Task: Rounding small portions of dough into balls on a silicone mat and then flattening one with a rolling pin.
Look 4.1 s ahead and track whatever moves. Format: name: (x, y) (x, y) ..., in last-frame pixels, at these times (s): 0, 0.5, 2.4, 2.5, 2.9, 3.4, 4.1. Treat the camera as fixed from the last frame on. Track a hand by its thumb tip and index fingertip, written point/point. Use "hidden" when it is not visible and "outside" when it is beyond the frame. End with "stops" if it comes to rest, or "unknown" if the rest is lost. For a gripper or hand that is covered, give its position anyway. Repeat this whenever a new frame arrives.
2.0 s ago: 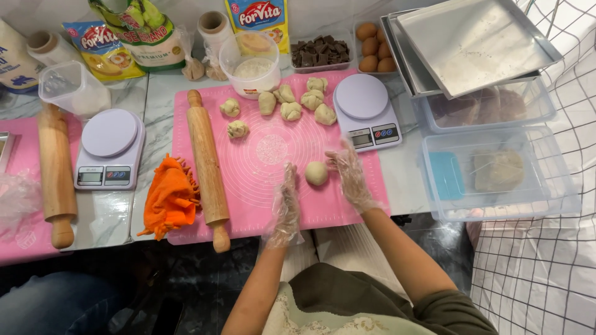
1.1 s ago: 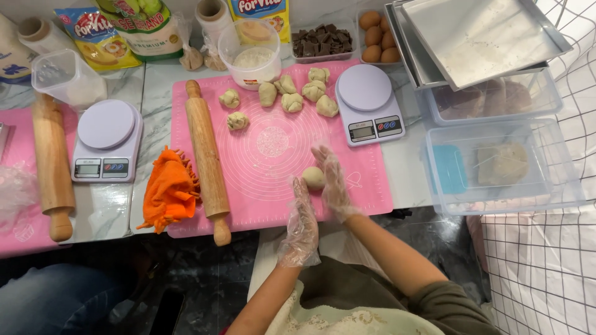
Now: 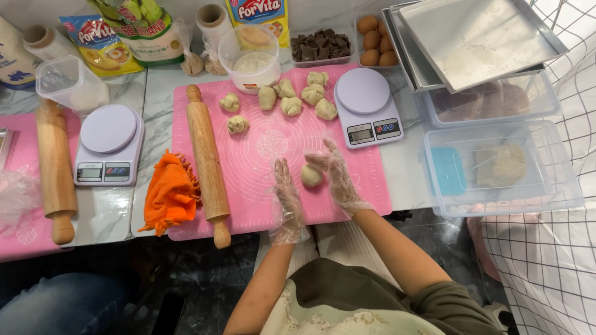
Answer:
smooth round dough ball: (312, 176) (313, 175) (310, 168) (310, 168) (309, 167) (313, 162) (311, 173)
left hand: (292, 188)/(279, 161) (304, 176)/(303, 150) (265, 187)/(267, 165) (261, 185)/(264, 166) (275, 180)/(270, 163) (283, 183)/(290, 161) (271, 180)/(291, 160)
right hand: (337, 155)/(325, 137) (343, 155)/(342, 131) (321, 151)/(322, 138) (312, 162)/(314, 143) (303, 179)/(307, 153) (336, 152)/(331, 138) (304, 179)/(317, 150)

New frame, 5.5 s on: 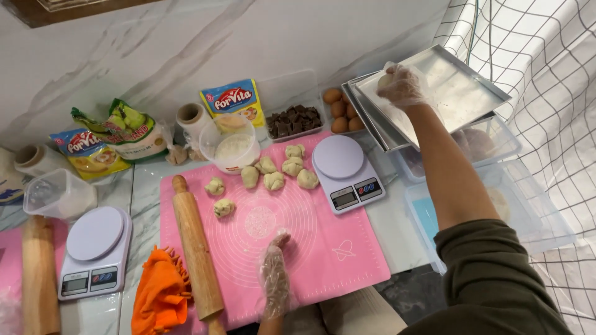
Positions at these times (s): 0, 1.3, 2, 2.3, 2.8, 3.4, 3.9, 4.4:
smooth round dough ball: (386, 84) (354, 91) (352, 94) stops
lumpy dough portion: (307, 179) (307, 179) (307, 179) (307, 179) (307, 179) (307, 179) (297, 165) (275, 180)
shallow metal baking tray: (435, 94) (404, 87) (407, 89) (407, 89) (404, 90) (405, 97) stops
left hand: (273, 246)/(282, 234) (260, 238)/(276, 227) (260, 237)/(274, 229) (259, 238)/(274, 230) (259, 236)/(274, 229) (260, 239)/(271, 232) (234, 246)/(216, 233) (230, 244)/(206, 237)
right hand: (385, 85)/(385, 72) (388, 123)/(391, 129) (352, 92)/(354, 88) (355, 100)/(347, 99) (453, 99)/(455, 106) (429, 92)/(432, 97) (287, 170)/(293, 158) (273, 190)/(270, 176)

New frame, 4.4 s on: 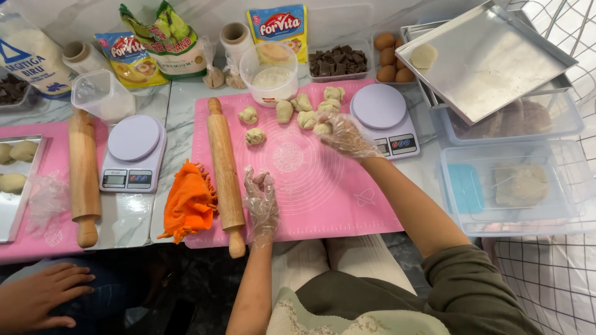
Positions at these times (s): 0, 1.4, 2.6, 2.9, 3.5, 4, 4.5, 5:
lumpy dough portion: (323, 129) (295, 175) (309, 173) (313, 174) (319, 180) (315, 188) (325, 188) (305, 177)
left hand: (270, 181)/(250, 169) (255, 184)/(248, 168) (250, 193)/(249, 174) (306, 159)/(307, 160) (277, 175)/(289, 164) (306, 191)/(304, 183) (270, 199)/(276, 171) (257, 206)/(256, 183)
right hand: (320, 138)/(318, 125) (298, 170)/(299, 166) (303, 178)/(305, 162) (315, 174)/(314, 163) (327, 175)/(322, 165) (328, 178)/(320, 160) (323, 187)/(321, 176) (298, 184)/(299, 173)

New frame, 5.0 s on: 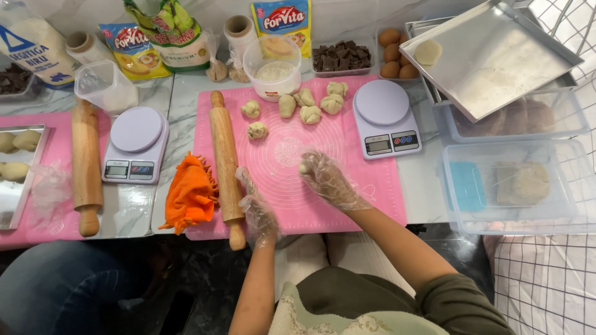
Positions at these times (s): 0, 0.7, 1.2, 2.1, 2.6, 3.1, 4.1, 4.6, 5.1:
lumpy dough portion: (306, 167) (302, 165) (299, 168) (323, 176) (304, 165) (302, 168) (306, 175) stops
wooden rolling pin: (226, 165) (226, 165) (226, 165) (226, 165) (226, 165) (226, 165) (243, 153) (305, 130) (306, 156)
left hand: (258, 197)/(257, 173) (259, 216)/(258, 197) (264, 230)/(262, 211) (315, 184)/(313, 164) (287, 157)/(300, 152) (289, 158)/(272, 144) (253, 126)/(237, 128) (317, 154)/(296, 141) (293, 183)/(283, 176)
right hand: (299, 175)/(301, 164) (311, 161)/(308, 151) (291, 172)/(292, 170) (333, 159)/(320, 149) (325, 164)/(325, 148) (301, 170)/(299, 161) (316, 161)/(317, 153) (322, 174)/(334, 151) (334, 182)/(342, 162)

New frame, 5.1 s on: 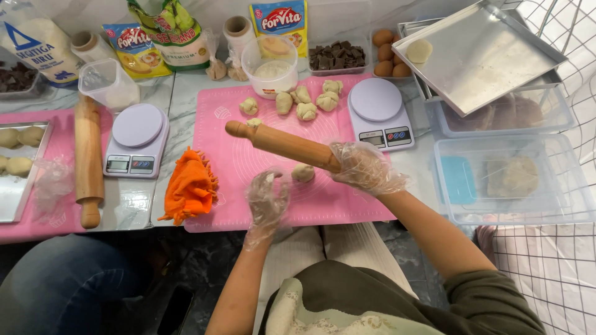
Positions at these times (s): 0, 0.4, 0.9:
wooden rolling pin: (303, 151) (305, 168) (307, 160)
left hand: (290, 177)/(280, 170) (277, 148)/(260, 129) (283, 135)/(267, 113)
right hand: (329, 177)/(337, 158) (319, 190)/(324, 162) (318, 171)/(325, 157)

